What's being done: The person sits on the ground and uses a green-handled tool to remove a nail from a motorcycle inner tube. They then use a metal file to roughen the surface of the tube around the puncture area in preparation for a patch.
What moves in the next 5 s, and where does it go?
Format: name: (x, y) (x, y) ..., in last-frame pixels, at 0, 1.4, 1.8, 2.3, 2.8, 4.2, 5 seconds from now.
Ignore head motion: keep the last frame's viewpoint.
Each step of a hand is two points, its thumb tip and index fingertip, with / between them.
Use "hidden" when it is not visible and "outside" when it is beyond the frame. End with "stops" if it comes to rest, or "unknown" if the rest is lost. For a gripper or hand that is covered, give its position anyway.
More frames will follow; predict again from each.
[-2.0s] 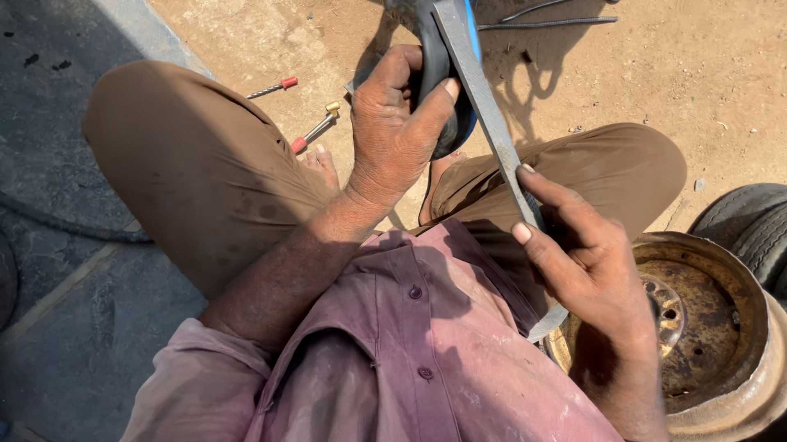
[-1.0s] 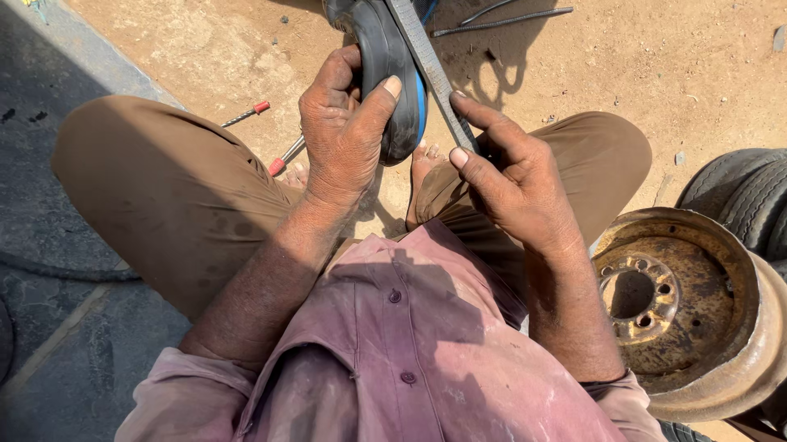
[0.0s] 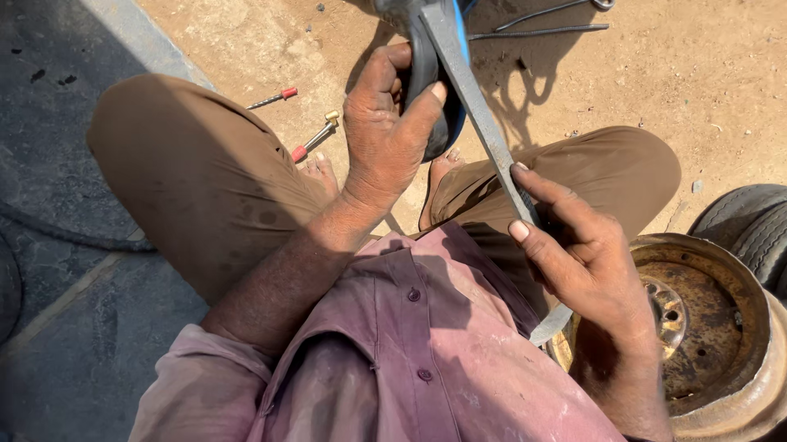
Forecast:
long flat metal file: (497, 145) (472, 108) (470, 110) (481, 109) (505, 141) (479, 141) (483, 148)
left hand: (425, 88)/(416, 58) (438, 91)/(428, 64) (441, 93)/(429, 73) (438, 93)/(428, 70) (429, 90)/(419, 61) (430, 88)/(418, 72) (426, 92)/(414, 85)
right hand: (508, 218)/(510, 163) (489, 177)/(496, 122) (486, 182)/(493, 128) (494, 182)/(502, 126) (516, 210)/(512, 152) (499, 215)/(502, 158) (498, 219)/(501, 163)

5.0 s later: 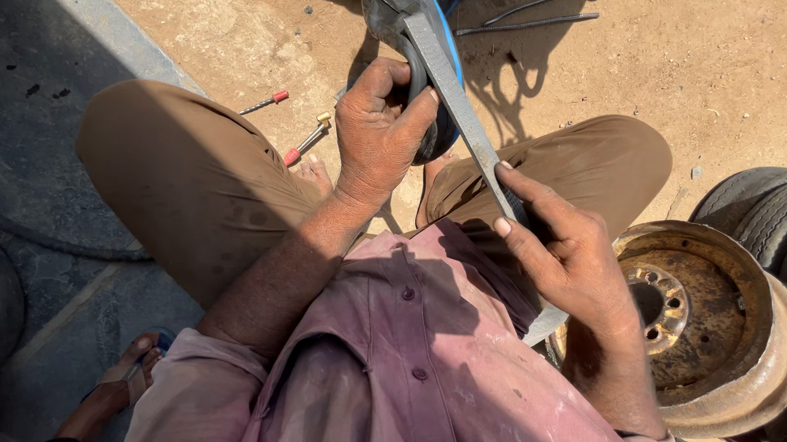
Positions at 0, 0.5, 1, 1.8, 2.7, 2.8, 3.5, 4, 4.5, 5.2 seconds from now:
black inner tube with blue stripe: (418, 69) (417, 76) (409, 65) (426, 75) (435, 66) (426, 66) (425, 65) (406, 68) (407, 70) (434, 66)
long flat metal file: (482, 150) (464, 131) (459, 106) (474, 119) (491, 123) (510, 160) (476, 108) (483, 147) (484, 170) (492, 115)
left hand: (425, 95)/(413, 89) (439, 101)/(426, 94) (420, 94)/(409, 85) (436, 98)/(433, 85) (433, 93)/(438, 81) (428, 94)/(434, 82) (426, 96)/(429, 78) (421, 102)/(414, 84) (425, 103)/(415, 86) (436, 105)/(434, 78)
right hand: (498, 221)/(500, 165) (484, 202)/(490, 151) (479, 180)/(485, 129) (492, 195)/(499, 143) (503, 199)/(511, 147) (519, 225)/(524, 172) (487, 184)/(496, 134) (493, 209)/(500, 157) (500, 228)/(506, 177) (507, 191)/(512, 138)

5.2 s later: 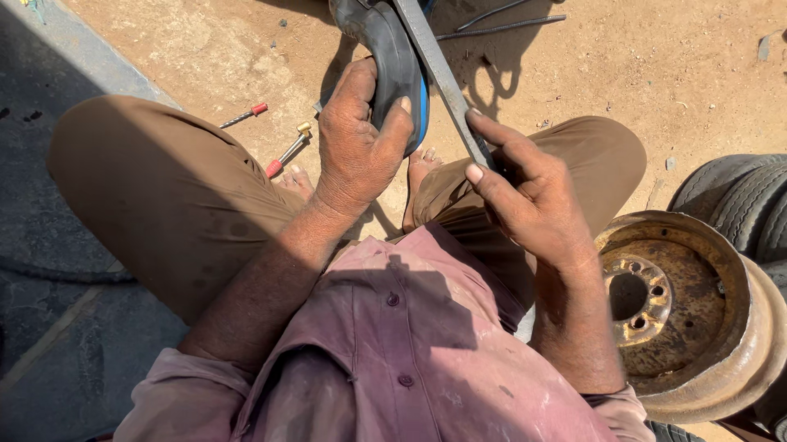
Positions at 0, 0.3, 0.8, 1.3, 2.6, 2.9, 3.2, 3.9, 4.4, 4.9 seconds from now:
black inner tube with blue stripe: (396, 68) (376, 81) (414, 73) (418, 64) (421, 62) (418, 68) (419, 65) (421, 70) (421, 69) (426, 58)
long flat metal file: (457, 110) (426, 116) (476, 28) (490, 32) (498, 31) (490, 35) (501, 35) (503, 38) (497, 38) (519, 40)
left hand: (402, 105)/(397, 79) (394, 118)/(387, 98) (419, 131)/(421, 97) (413, 111)/(425, 88) (425, 120)/(441, 99) (422, 121)/(437, 98) (417, 108)/(424, 67) (416, 113)/(435, 93) (422, 106)/(439, 92) (428, 117)/(417, 89)
right hand: (478, 184)/(479, 132) (453, 178)/(456, 126) (457, 65)/(449, 45) (453, 69)/(463, 35) (458, 60)/(468, 30) (451, 59)/(461, 28) (453, 62)/(472, 22) (457, 66)/(473, 29) (460, 57)/(468, 26) (503, 70)/(500, 35)

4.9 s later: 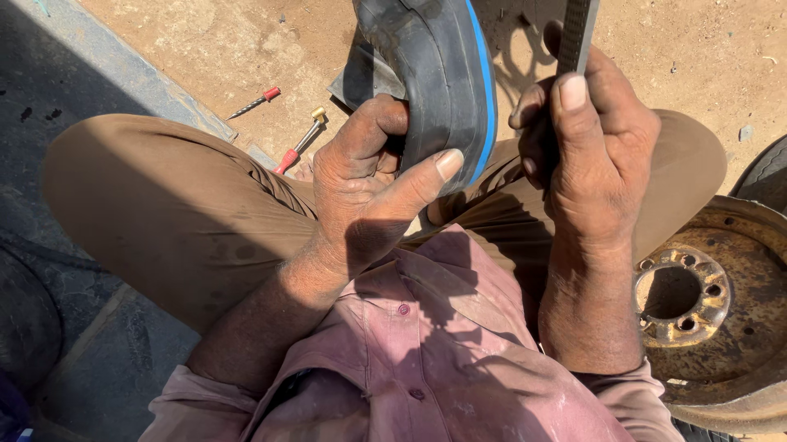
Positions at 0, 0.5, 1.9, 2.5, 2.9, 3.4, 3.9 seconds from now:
black inner tube with blue stripe: (443, 86) (428, 89) (412, 106) (416, 101) (414, 110) stops
long flat metal file: (575, 43) (489, 197) (469, 157) (508, 207) (517, 205) (482, 198) (470, 178)
left hand: (446, 159)/(431, 128) (438, 145)/(423, 132) (432, 131)/(422, 128) (432, 137)/(429, 103) (424, 143)/(420, 114) (422, 137)/(412, 126) (433, 136)/(428, 122)
right hand: (550, 89)/(549, 31) (507, 293)/(525, 233) (491, 246)/(504, 182) (510, 287)/(524, 219) (516, 277)/(534, 208) (489, 285)/(501, 219) (483, 266)/(497, 200)

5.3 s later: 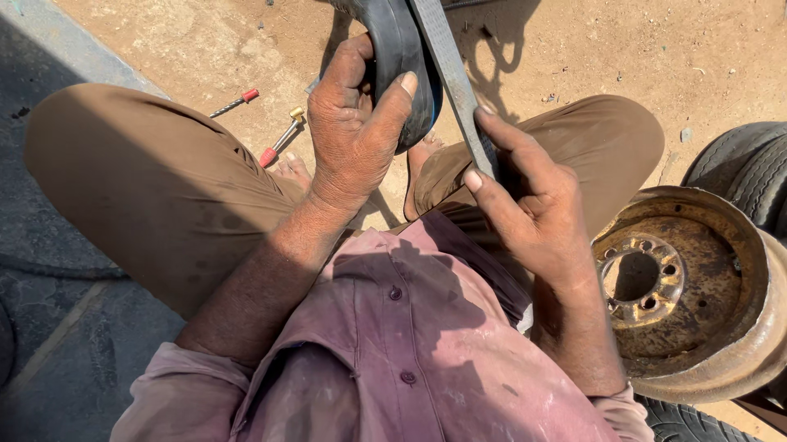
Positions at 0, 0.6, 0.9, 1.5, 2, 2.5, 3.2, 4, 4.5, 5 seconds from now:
black inner tube with blue stripe: (400, 56) (421, 62) (412, 61) (386, 59) (400, 58) (393, 53) (388, 61) (398, 64) (383, 55) (396, 56)
long flat metal file: (466, 113) (486, 150) (497, 141) (445, 120) (453, 102) (464, 123) (441, 114) (452, 132) (432, 96) (457, 113)
left hand: (407, 84)/(402, 51) (424, 85)/(410, 56) (420, 88)/(409, 60) (403, 82)/(390, 53) (407, 80)/(396, 52) (404, 76)/(390, 48) (406, 79)/(395, 60) (411, 79)/(402, 59) (393, 71)/(377, 47) (406, 74)/(388, 54)
right hand: (479, 189)/(488, 131) (482, 216)/(491, 157) (495, 208)/(507, 145) (461, 200)/(467, 143) (469, 182)/(478, 123) (478, 201)/(483, 143) (461, 186)/(467, 131) (464, 203)/(472, 147) (454, 175)/(459, 117) (471, 185)/(478, 125)

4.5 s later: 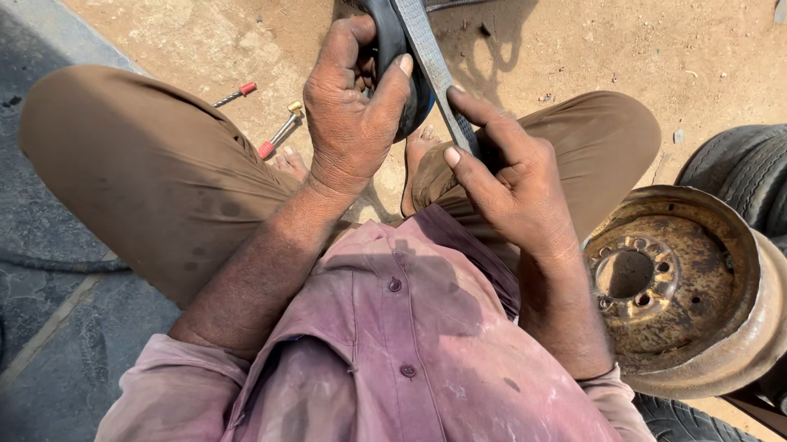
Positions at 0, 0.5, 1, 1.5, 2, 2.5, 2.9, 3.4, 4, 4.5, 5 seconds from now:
black inner tube with blue stripe: (395, 47) (409, 47) (415, 51) (412, 55) (398, 58) (412, 55) (411, 53) (412, 47) (421, 58) stops
long flat metal file: (443, 88) (467, 106) (500, 139) (479, 146) (456, 134) (460, 101) (461, 106) (460, 88) (496, 95) (536, 111) (469, 117)
left hand: (405, 63)/(389, 38) (418, 66)/(400, 46) (418, 68)/(404, 53) (416, 76)/(402, 66) (406, 79)/(399, 69) (426, 76)/(422, 56) (426, 79)/(420, 60) (409, 75)/(406, 55) (416, 88)/(413, 65) (420, 87)/(410, 61) (426, 91)/(416, 83)
right hand: (463, 169)/(469, 110) (479, 179)/(488, 119) (503, 210)/(508, 151) (492, 224)/(499, 165) (466, 200)/(471, 145) (472, 180)/(482, 124) (480, 186)/(489, 129) (470, 169)/(478, 109) (508, 161)/(509, 90) (532, 181)/(535, 124) (483, 182)/(499, 119)

